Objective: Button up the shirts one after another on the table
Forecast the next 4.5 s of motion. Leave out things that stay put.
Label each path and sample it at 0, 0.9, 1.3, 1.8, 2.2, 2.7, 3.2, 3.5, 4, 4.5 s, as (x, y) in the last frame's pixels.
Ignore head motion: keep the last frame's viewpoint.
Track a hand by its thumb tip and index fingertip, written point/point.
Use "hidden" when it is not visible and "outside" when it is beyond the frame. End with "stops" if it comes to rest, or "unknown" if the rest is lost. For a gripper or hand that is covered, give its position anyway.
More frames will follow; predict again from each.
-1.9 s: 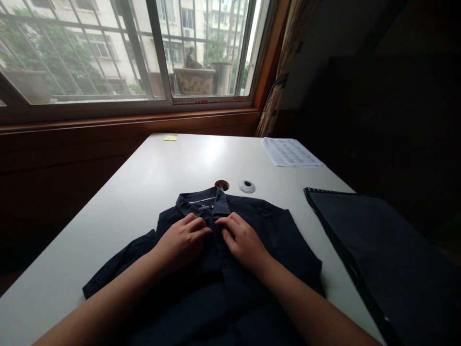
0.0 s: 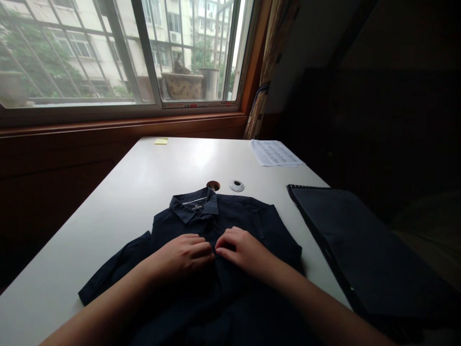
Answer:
left hand: (210, 261)/(211, 261) (208, 261)/(205, 267) (212, 254)/(212, 259) (216, 256)/(214, 259) (217, 256)/(212, 260) (216, 257)/(212, 260) (218, 261)/(215, 265) (218, 253)/(211, 254) stops
right hand: (219, 251)/(218, 252) (221, 264)/(222, 263) (223, 258)/(224, 259) (221, 259)/(222, 259) (221, 258)/(223, 260) (221, 258)/(224, 261) (222, 255)/(224, 259) stops

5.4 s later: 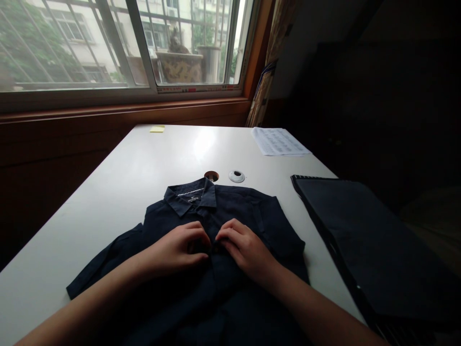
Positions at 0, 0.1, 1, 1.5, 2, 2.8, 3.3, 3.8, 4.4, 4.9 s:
left hand: (206, 257)/(211, 249) (205, 256)/(209, 251) (205, 252)/(200, 251) (204, 253)/(200, 252) (205, 252)/(200, 252) (205, 253)/(200, 252) (206, 253)/(200, 252) (204, 252)/(199, 251) stops
right hand: (224, 241)/(216, 241) (224, 241)/(217, 241) (225, 239)/(218, 241) (226, 239)/(220, 242) (227, 238)/(220, 241) (225, 247)/(218, 247) (227, 242)/(218, 246) (229, 241)/(220, 246) (239, 224)/(232, 227) (233, 242)/(224, 240)

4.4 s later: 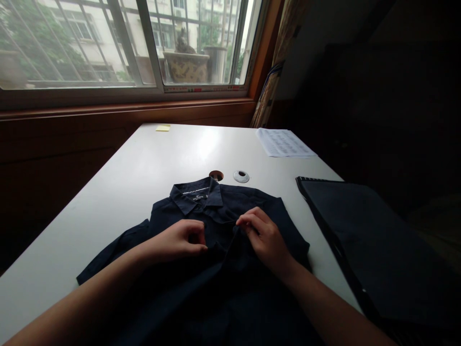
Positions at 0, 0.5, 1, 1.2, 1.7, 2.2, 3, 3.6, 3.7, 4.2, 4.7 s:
left hand: (208, 250)/(201, 248) (207, 251)/(200, 248) (207, 250)/(201, 248) (207, 250)/(201, 248) (208, 250)/(201, 248) (207, 250)/(200, 248) (213, 249)/(222, 243) (212, 248)/(221, 244) (211, 248)/(220, 244) (211, 249)/(217, 245) (201, 231)/(212, 228)
right hand: (244, 223)/(237, 225) (238, 241)/(229, 238) (235, 239)/(227, 239) (235, 238)/(228, 240) (237, 238)/(231, 241) stops

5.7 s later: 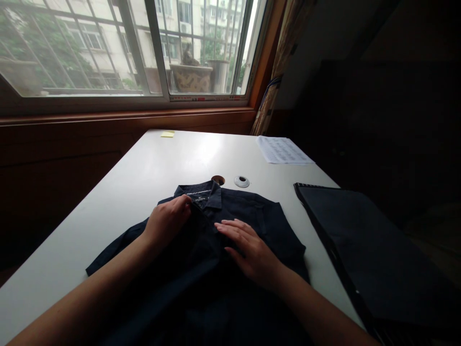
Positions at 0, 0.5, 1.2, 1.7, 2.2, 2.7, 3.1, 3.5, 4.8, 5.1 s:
left hand: (186, 206)/(189, 206) (184, 204)/(187, 199) (210, 250)/(206, 250) (208, 250)/(217, 247) (210, 255)/(219, 246) (209, 254)/(218, 250) (210, 252)/(217, 251) (211, 251)/(215, 251) (213, 256)/(215, 254) (217, 247)/(215, 242)
right hand: (229, 248)/(218, 230) (234, 241)/(228, 238) (237, 232)/(235, 232) (238, 231)/(234, 230) (227, 260)/(218, 255) (229, 248)/(224, 248) (229, 248)/(223, 246) (229, 247)/(224, 247) (227, 249)/(230, 244) (228, 248)/(230, 244)

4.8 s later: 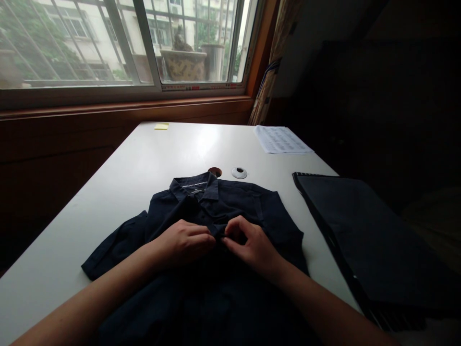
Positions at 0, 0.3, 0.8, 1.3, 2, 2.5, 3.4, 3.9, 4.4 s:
left hand: (210, 248)/(213, 246) (215, 239)/(212, 234) (213, 237)/(212, 238) (211, 239)/(211, 241) (213, 233)/(211, 235) (214, 240)/(210, 239) (214, 239)/(210, 241) (215, 238)/(211, 241) (212, 239)/(216, 235)
right hand: (225, 240)/(227, 235) (225, 239)/(227, 235) (230, 235)/(231, 235) (227, 237)/(222, 238) (220, 241)/(220, 240) (221, 241)/(221, 241) (219, 242)/(221, 242) (221, 240)/(223, 242) (227, 235)/(227, 234)

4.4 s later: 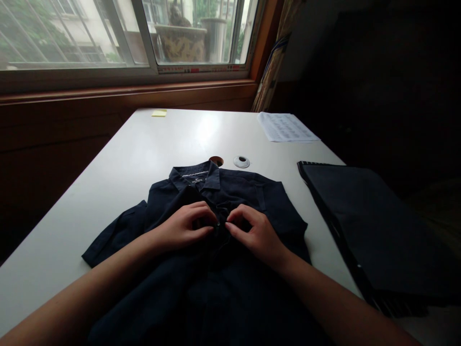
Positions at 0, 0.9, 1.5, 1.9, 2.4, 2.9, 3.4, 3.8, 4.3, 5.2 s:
left hand: (213, 229)/(218, 225) (215, 229)/(222, 224) (213, 228)/(220, 225) (214, 228)/(221, 225) (216, 232)/(221, 232) (218, 238)/(220, 238) (219, 237)/(221, 237) (220, 227)/(216, 228) (219, 228)/(213, 229) (217, 226)/(212, 228)

